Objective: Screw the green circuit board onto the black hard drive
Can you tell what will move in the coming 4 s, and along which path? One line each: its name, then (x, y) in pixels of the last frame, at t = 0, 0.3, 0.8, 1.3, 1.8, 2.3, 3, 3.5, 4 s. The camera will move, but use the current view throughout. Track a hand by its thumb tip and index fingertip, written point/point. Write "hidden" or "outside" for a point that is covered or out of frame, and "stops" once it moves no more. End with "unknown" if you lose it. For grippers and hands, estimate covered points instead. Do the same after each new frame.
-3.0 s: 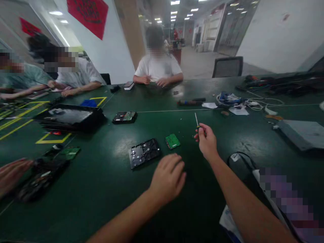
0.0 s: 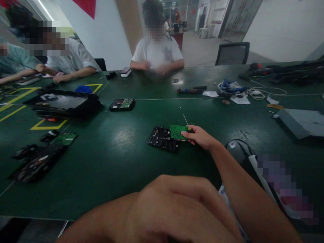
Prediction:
black hard drive: (164, 139) (159, 147) (166, 142) (164, 140) (173, 143) (174, 140) (173, 141) (172, 140) (171, 139)
green circuit board: (179, 132) (178, 147) (199, 114) (190, 118) (185, 134) (184, 136) (180, 140) (181, 137) (179, 136)
yellow and black screwdriver: (190, 128) (186, 138) (207, 120) (204, 121) (197, 123) (194, 124) (189, 127) (198, 121) (199, 124)
left hand: (182, 221)/(189, 199) (170, 160)/(163, 149) (185, 151)/(164, 131) (168, 150)/(161, 128) (184, 153)/(173, 128) (183, 152)/(179, 127) (178, 151)/(180, 133) (184, 153)/(185, 144) (185, 150)/(185, 138)
right hand: (181, 133)/(184, 134) (182, 144)/(183, 144) (197, 118)/(201, 119) (193, 123)/(196, 119) (188, 127)/(189, 125) (185, 130)/(186, 128) (183, 133)/(183, 131) (192, 120)/(193, 126) (197, 124)/(196, 122)

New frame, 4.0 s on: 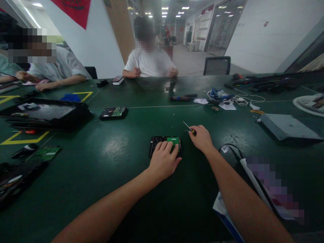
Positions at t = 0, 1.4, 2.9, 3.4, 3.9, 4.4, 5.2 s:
left hand: (180, 157)/(179, 145) (180, 156)/(177, 145) (178, 130)/(179, 129) (181, 129)/(180, 129) (179, 129)/(180, 127) (183, 131)/(184, 131) (174, 134)/(173, 133)

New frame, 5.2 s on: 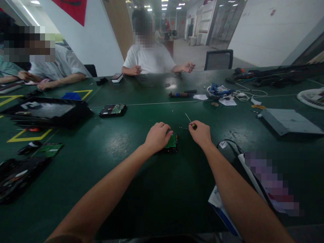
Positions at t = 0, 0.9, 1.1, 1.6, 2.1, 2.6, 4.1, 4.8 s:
black hard drive: (164, 143) (162, 146) (162, 145) (161, 142) (163, 142) (156, 138) (159, 139) (168, 152)
green circuit board: (171, 141) (172, 142) (172, 143) (170, 143) (167, 145) (153, 143) (153, 144) (160, 154)
yellow and black screwdriver: (193, 125) (184, 128) (181, 131) (182, 132) (182, 130) (184, 129) (192, 120) (187, 127)
left hand: (172, 130)/(171, 129) (177, 159)/(174, 146) (178, 159)/(171, 140) (167, 157)/(170, 141) (167, 158)/(160, 134) (139, 143)/(146, 130) (160, 150)/(159, 135) (165, 168)/(169, 144)
right hand: (191, 125)/(190, 125) (178, 133)/(178, 132) (176, 135)/(176, 135) (177, 138)/(177, 138) (176, 137)/(177, 136) (177, 135)/(178, 134) (185, 122)/(185, 122) (176, 130)/(177, 129)

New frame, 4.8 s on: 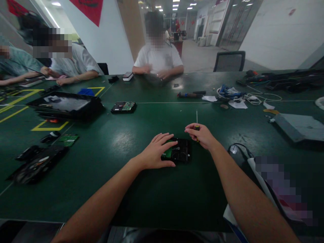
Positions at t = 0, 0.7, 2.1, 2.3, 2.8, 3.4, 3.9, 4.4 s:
black hard drive: (176, 151) (181, 149) (181, 145) (181, 141) (182, 137) (183, 137) (183, 137) hidden
green circuit board: (168, 152) (172, 148) (173, 144) (173, 138) (178, 131) (179, 131) (179, 131) hidden
yellow and black screwdriver: (197, 127) (185, 134) (206, 124) (205, 125) (205, 120) (204, 119) (199, 119) (197, 120)
left hand: (174, 165)/(178, 143) (176, 161)/(174, 137) (171, 154)/(175, 136) (169, 144)/(175, 130) (179, 138)/(176, 129) (189, 155)/(178, 128) (190, 154)/(179, 129) unknown
right hand: (186, 130)/(186, 128) (182, 138)/(180, 139) (201, 125)/(201, 126) (201, 125)/(201, 126) (203, 125)/(207, 119) (199, 117)/(203, 115) (195, 120)/(204, 111) (194, 122)/(202, 108)

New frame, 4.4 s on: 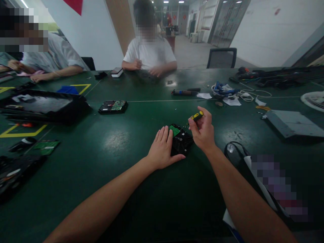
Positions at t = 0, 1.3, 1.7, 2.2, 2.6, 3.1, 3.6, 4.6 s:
black hard drive: hidden (179, 138) (180, 141) (183, 137) (186, 132) (183, 138) stops
green circuit board: hidden (172, 132) (172, 137) (175, 134) (179, 129) (175, 136) stops
yellow and black screwdriver: (193, 119) (203, 118) (196, 119) (207, 117) (209, 116) (203, 117) (199, 118) (191, 121)
right hand: (190, 121)/(198, 107) (201, 117)/(212, 106) (193, 119)/(202, 107) (209, 114)/(218, 107) (212, 113)/(221, 107) (200, 118)/(211, 105) (195, 119)/(206, 105) (188, 123)/(195, 107)

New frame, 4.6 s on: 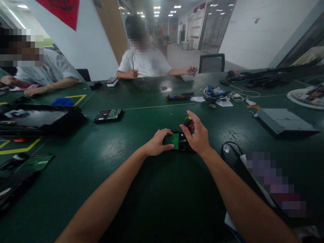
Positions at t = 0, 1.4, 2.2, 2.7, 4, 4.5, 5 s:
yellow and black screwdriver: (185, 125) (184, 123) (185, 123) (184, 124) (185, 123) (183, 118) (181, 119)
right hand: (182, 127)/(188, 111) (184, 126)/(187, 110) (185, 127)/(188, 111) (184, 127)/(188, 111) (185, 127)/(190, 110) (184, 117)/(181, 109) (182, 112)/(181, 113)

